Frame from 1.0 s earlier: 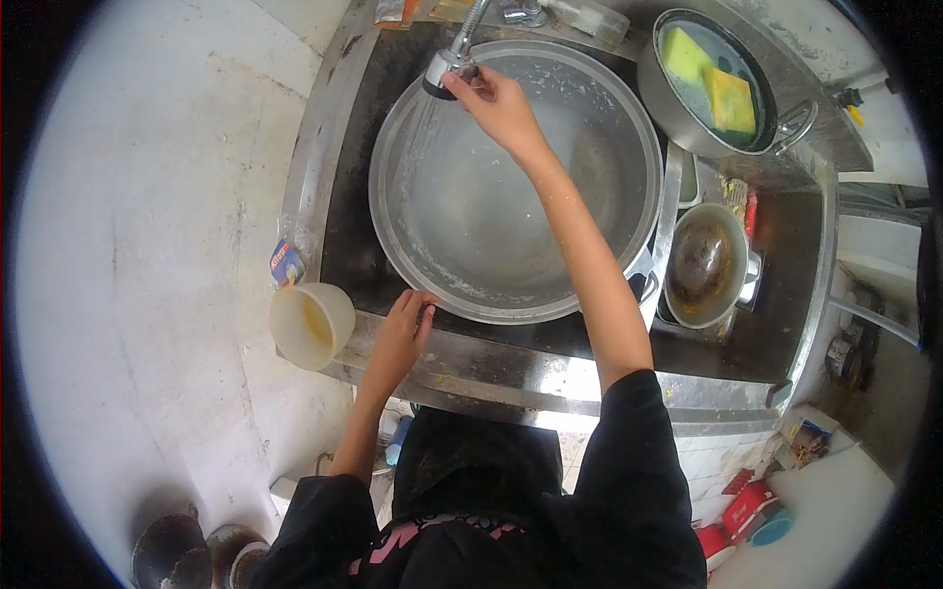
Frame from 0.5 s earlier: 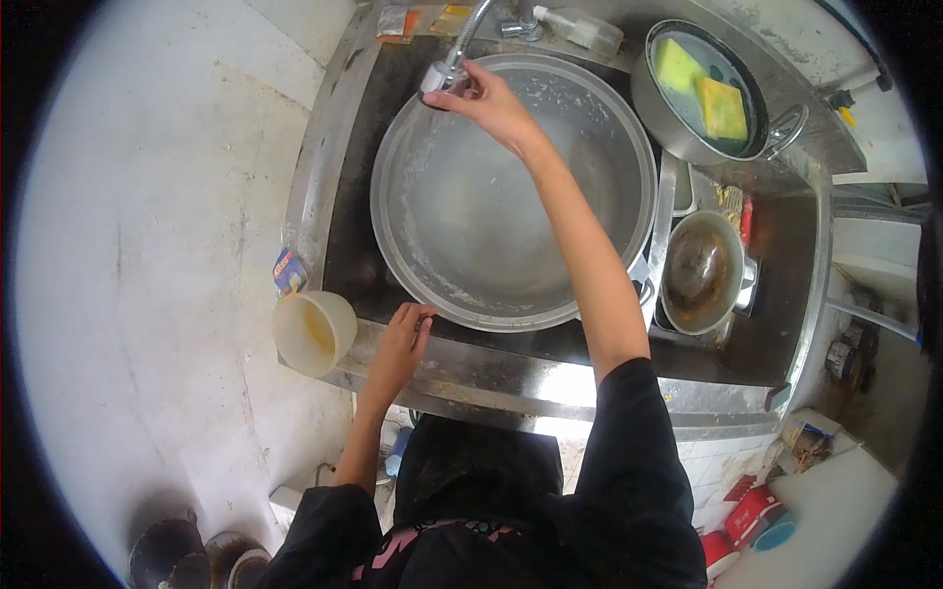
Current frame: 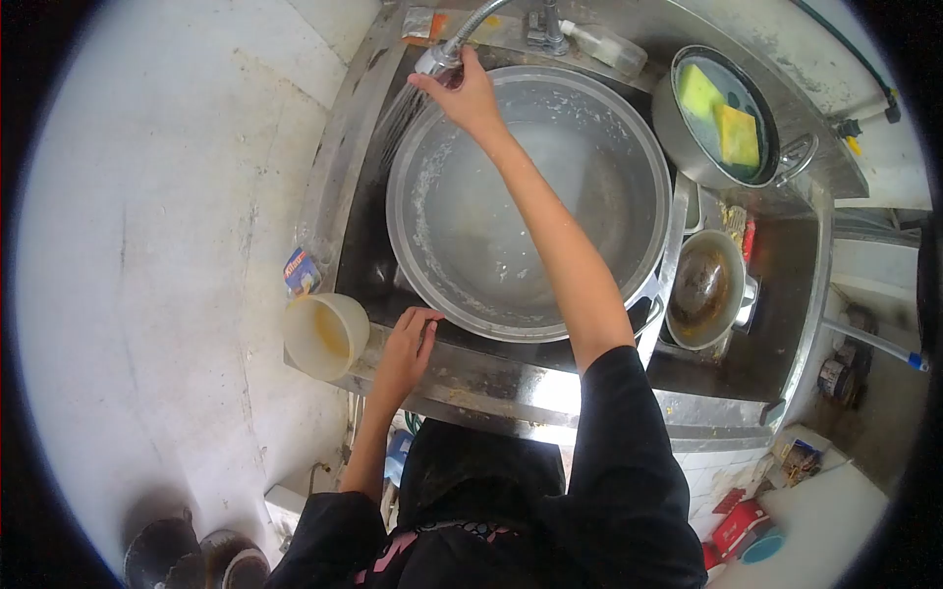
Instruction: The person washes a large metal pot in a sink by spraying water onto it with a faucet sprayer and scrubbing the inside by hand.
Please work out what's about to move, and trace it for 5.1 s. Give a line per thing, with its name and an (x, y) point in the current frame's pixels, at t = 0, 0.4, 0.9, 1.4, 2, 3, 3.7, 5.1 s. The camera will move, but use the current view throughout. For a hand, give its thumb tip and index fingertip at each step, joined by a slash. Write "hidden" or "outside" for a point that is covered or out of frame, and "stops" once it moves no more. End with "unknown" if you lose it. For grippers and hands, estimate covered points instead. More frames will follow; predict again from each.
chrome faucet sprayer: (438, 62) (469, 85) (550, 114) stops
left hand: (433, 325)/(437, 316) (446, 313)/(449, 305) (461, 174)/(445, 143) (607, 137)/(584, 120) (614, 122)/(593, 120) (573, 124)/(550, 116) (586, 127)/(561, 106) (519, 246)/(502, 242)
right hand: (411, 80)/(444, 57) (451, 105)/(478, 77) (588, 276)/(607, 241) (595, 282)/(606, 260) (595, 281)/(604, 263) stops

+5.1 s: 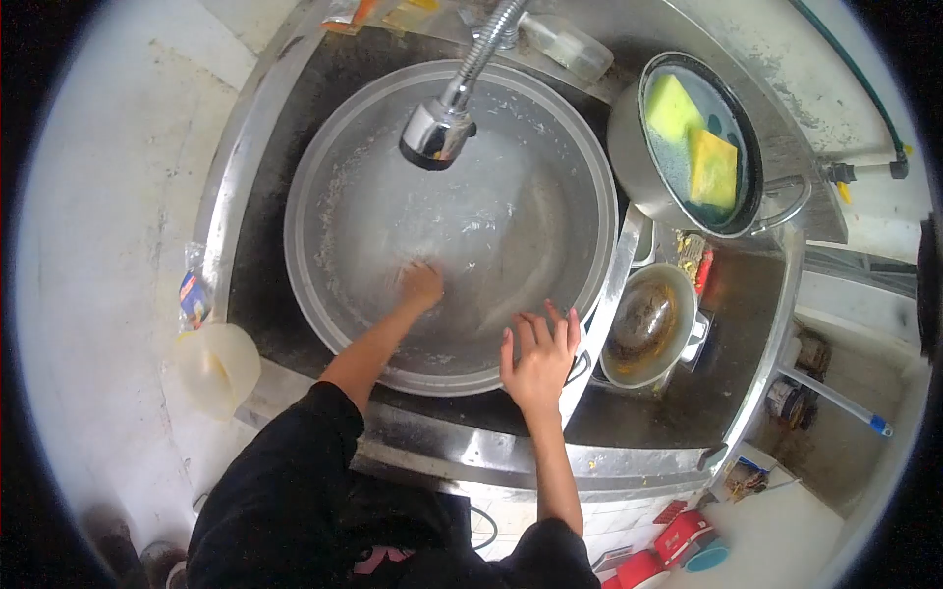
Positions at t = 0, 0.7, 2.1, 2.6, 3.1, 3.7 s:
chrome faucet handle: hidden hidden (460, 12) (474, 29) stops
left hand: (439, 266)/(423, 259) (395, 257)/(393, 241) (354, 336)/(366, 323) (327, 347)/(339, 336) (475, 385)/(483, 367) (450, 398)/(465, 373)
right hand: (511, 334)/(520, 320) (511, 336)/(519, 322) (462, 24)/(452, 10) (504, 96)/(496, 69) (576, 353)/(591, 354) (565, 371)/(574, 396)

